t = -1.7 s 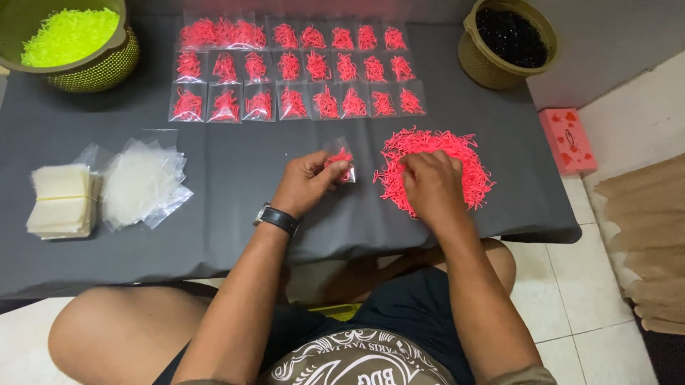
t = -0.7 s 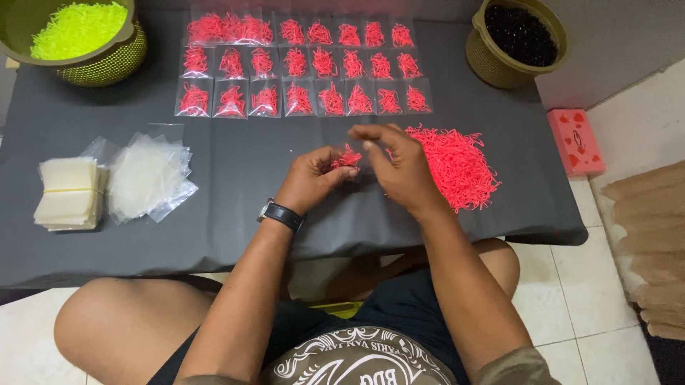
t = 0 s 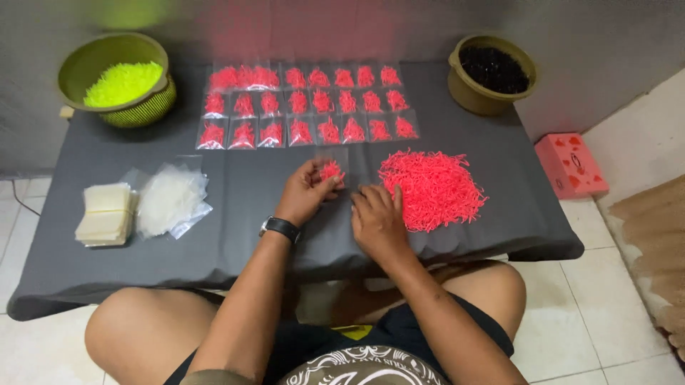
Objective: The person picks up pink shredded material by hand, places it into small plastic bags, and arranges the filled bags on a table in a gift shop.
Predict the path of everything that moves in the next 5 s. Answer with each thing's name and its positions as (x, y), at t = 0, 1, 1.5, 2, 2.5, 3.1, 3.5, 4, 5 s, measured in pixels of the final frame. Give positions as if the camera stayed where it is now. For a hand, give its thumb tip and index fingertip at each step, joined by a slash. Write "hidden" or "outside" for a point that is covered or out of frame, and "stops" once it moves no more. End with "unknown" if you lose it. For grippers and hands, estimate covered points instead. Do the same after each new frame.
left hand: (339, 180)/(332, 161) (343, 193)/(338, 167) (337, 192)/(338, 165) (335, 194)/(335, 164) (330, 187)/(324, 156) (329, 187)/(325, 157) (335, 191)/(337, 162) (334, 192)/(334, 157) (342, 189)/(341, 174)
right hand: (354, 209)/(352, 197) (385, 195)/(382, 184) (386, 190)/(382, 178) (339, 163)/(332, 156) (349, 186)/(351, 176) (399, 186)/(397, 176) (377, 163)/(379, 154) (359, 150)/(351, 142) (348, 153)/(346, 142)

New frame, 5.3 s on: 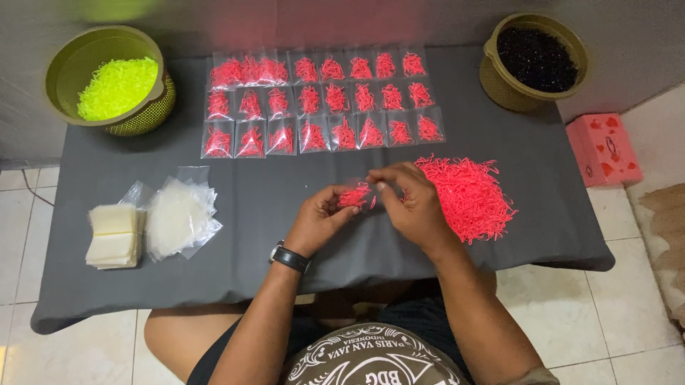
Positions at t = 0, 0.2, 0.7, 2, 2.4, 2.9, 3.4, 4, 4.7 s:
small clear plastic bag of pink shreds: (354, 197) (351, 199) (353, 198) (288, 73) stops
left hand: (359, 210)/(358, 190) (359, 211)/(358, 190) (356, 210)/(354, 190) (284, 77)/(280, 39) (291, 83)/(285, 61) (309, 88)/(302, 79) (310, 147)/(305, 134) (212, 245)/(195, 228) (153, 240)/(150, 229)
right hand: (380, 186)/(368, 176) (365, 190)/(360, 179) (373, 172)/(367, 164) (347, 236)/(340, 218) (346, 233)/(340, 216) (345, 232)/(340, 216) (344, 229)/(349, 205) (372, 201)/(384, 178) (357, 235)/(354, 223)

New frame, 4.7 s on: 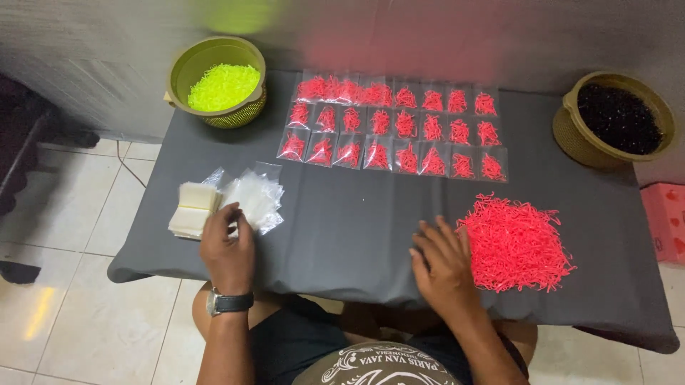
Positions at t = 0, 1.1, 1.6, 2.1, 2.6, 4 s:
small clear plastic bag: (236, 219) (411, 231) (414, 253) (412, 241) (443, 222) (420, 194)
left hand: (236, 216)/(237, 207) (405, 238)/(405, 234) (408, 243)/(408, 246) (402, 236)/(401, 239) (434, 237)/(426, 186) (424, 213)/(416, 178)
right hand: (414, 252)/(413, 240) (423, 234)/(425, 229) (415, 239)/(417, 248) (422, 244)/(424, 237) (445, 230)/(432, 220) (464, 202)/(465, 200)

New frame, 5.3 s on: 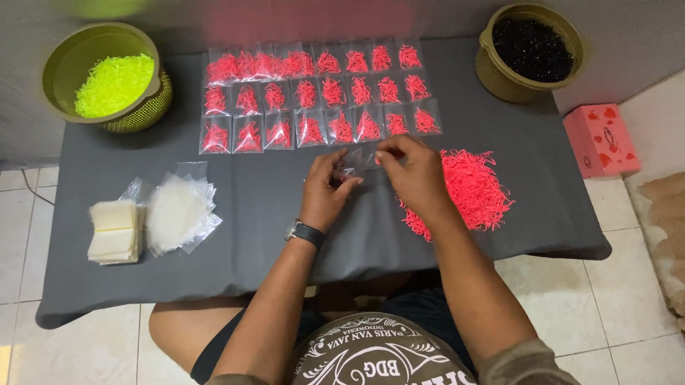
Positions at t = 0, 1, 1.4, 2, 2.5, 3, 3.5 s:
right hand: (378, 156)/(376, 149) (427, 181)/(428, 177) (424, 186)/(422, 180) (434, 186)/(428, 180) (430, 186)/(424, 177) (403, 171)/(402, 161) (358, 154)/(355, 151)

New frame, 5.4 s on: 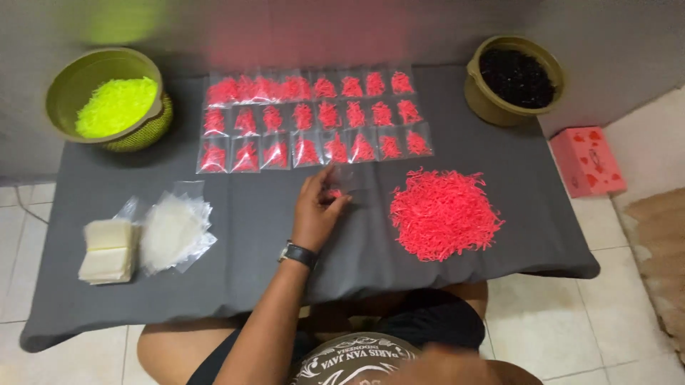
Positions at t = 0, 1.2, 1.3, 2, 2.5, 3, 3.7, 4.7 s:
right hand: (247, 296)/(241, 254) (380, 186)/(379, 179) (369, 179)/(369, 174) (356, 181)/(355, 179) (382, 181)/(383, 176) (418, 202)/(415, 192) (356, 178)/(350, 170) (354, 179)/(347, 172)

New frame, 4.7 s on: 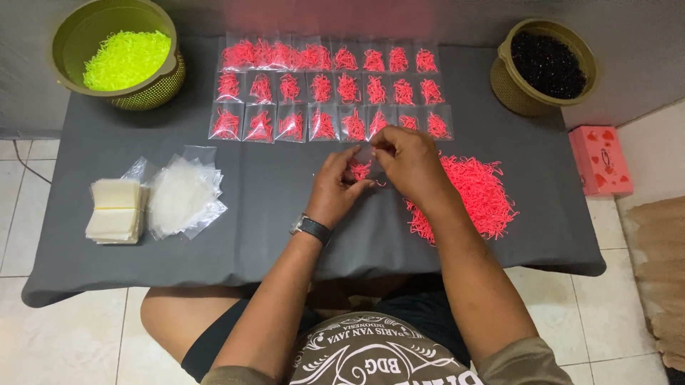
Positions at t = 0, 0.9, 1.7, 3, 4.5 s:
right hand: (376, 157)/(370, 150) (386, 195)/(392, 193) (442, 194)/(441, 187) (381, 153)/(376, 146) (411, 166)/(410, 158)

